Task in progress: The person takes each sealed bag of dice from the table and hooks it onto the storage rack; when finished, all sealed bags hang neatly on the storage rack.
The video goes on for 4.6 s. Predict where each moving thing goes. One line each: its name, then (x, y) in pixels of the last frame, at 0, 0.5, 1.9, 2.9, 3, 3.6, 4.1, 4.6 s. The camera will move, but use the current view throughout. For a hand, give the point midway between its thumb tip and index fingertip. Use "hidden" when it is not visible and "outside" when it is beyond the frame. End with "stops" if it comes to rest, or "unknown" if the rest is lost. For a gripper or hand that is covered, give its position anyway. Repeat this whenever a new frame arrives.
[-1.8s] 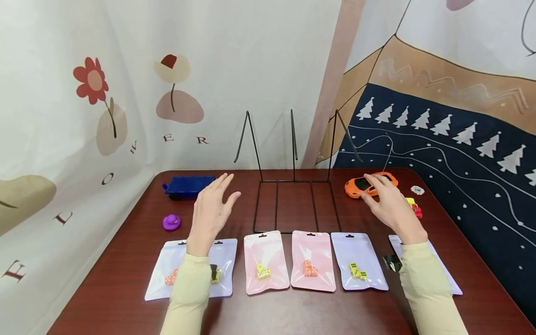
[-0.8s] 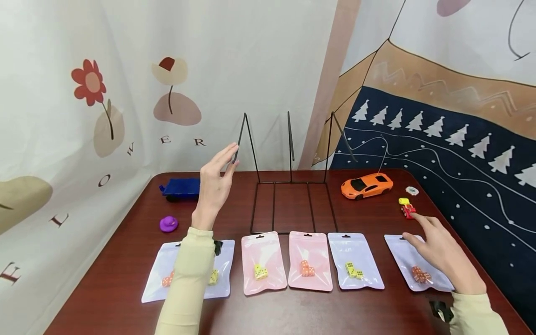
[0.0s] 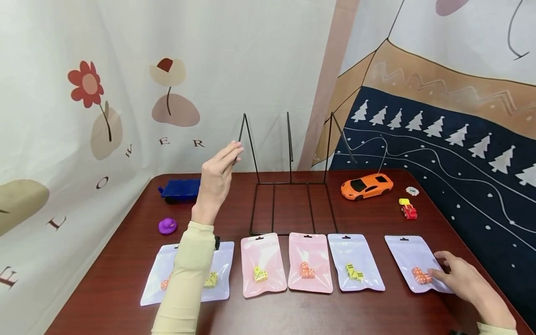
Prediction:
lavender bag with orange dice: (418, 263) (416, 263) (410, 242) (393, 214) (390, 211) (373, 200) (364, 192) (358, 186)
right hand: (425, 264) (425, 273) (427, 253) (410, 227) (407, 225) (388, 216) (377, 206) (370, 200)

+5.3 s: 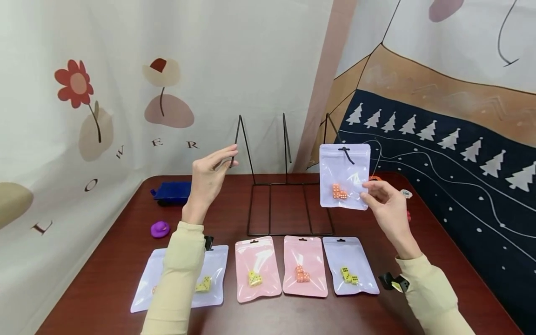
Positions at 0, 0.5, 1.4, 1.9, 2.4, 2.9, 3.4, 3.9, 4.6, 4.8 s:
lavender bag with orange dice: (344, 176) (340, 169) (333, 151) (330, 145) (328, 142) stops
right hand: (357, 189) (352, 181) (343, 164) (340, 157) (338, 153) (340, 155) (350, 168) (349, 189) (355, 217) (357, 228)

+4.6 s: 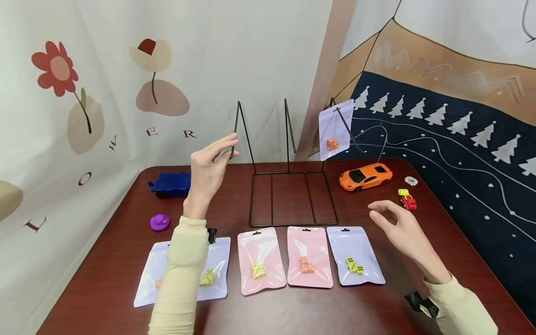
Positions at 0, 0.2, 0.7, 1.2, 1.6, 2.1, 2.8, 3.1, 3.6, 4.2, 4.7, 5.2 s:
lavender bag with yellow dice: (355, 255) (355, 255) (355, 255) (355, 255) (356, 255) (354, 256) (355, 251) (356, 242) (362, 228) (366, 214) (366, 202) (363, 194)
right hand: (363, 209) (365, 220) (365, 245) (365, 261) (365, 262) (365, 263) (364, 255) (366, 249) (371, 237) (380, 227) (380, 218) (379, 209)

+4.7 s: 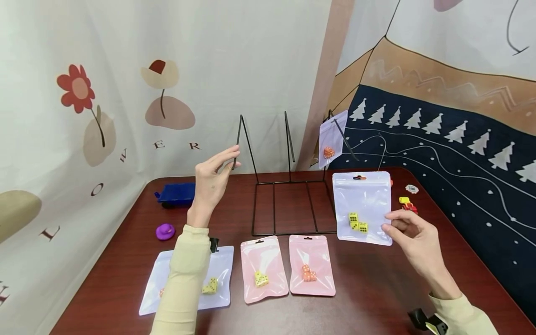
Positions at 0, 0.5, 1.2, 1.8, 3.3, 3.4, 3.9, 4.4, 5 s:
lavender bag with yellow dice: (363, 207) (359, 199) (360, 192) (357, 187) (346, 168) (346, 166) (343, 160) (340, 153) (338, 147)
right hand: (378, 223) (376, 214) (373, 207) (370, 201) (357, 179) (356, 177) (352, 171) (349, 164) (345, 161)

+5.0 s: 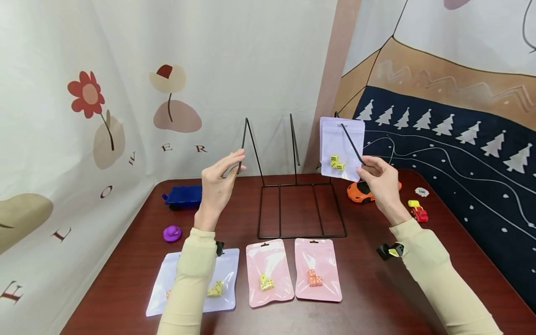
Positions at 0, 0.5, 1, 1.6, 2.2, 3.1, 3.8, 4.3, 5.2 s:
pink bag with orange dice: (317, 269) (317, 269) (317, 269) (317, 269) (317, 269) (315, 271) (314, 268) (305, 245) (303, 204)
right hand: (351, 164) (359, 174) (347, 208) (327, 249) (326, 266) (317, 276) (320, 265) (313, 244) (316, 211)

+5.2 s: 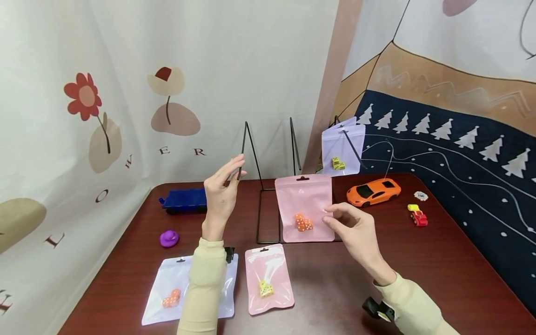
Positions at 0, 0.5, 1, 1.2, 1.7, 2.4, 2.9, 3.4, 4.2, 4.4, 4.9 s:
pink bag with orange dice: (305, 208) (300, 201) (301, 197) (301, 195) (300, 188) (298, 175) (296, 165) (294, 157) (295, 151) (293, 146) (293, 146)
right hand: (317, 215) (313, 207) (312, 202) (312, 201) (311, 193) (306, 179) (303, 168) (301, 160) (301, 154) (304, 153) (307, 155)

